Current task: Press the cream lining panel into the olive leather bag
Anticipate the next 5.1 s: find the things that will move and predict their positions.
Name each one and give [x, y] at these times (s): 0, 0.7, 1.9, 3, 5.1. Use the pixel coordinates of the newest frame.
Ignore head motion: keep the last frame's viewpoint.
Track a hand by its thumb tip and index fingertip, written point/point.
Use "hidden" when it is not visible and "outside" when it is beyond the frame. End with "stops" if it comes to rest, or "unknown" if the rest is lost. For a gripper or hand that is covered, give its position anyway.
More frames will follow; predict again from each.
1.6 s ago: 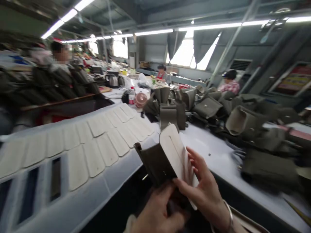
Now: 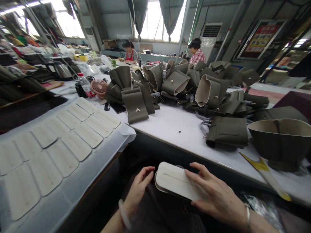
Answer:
cream lining panel: [187, 184] [187, 187] [195, 188] [193, 186] [194, 190]
olive leather bag: [177, 199] [178, 195] hidden [176, 196] [198, 178]
left hand: [152, 172]/[155, 169] [157, 181]/[159, 170] unknown
right hand: [199, 198]/[186, 173] [192, 190]/[182, 179] [172, 190]/[163, 182] [173, 188]/[162, 181] unknown

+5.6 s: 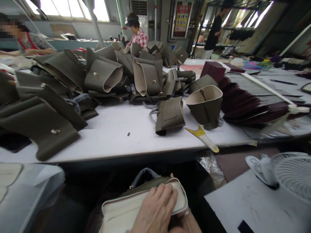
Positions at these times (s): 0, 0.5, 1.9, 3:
cream lining panel: [145, 207] [141, 212] [143, 209] [138, 209]
olive leather bag: [148, 186] [148, 187] [153, 228] [147, 227]
left hand: outside/[178, 194] outside/[185, 202] [173, 181]/[178, 184] [149, 193]/[158, 177]

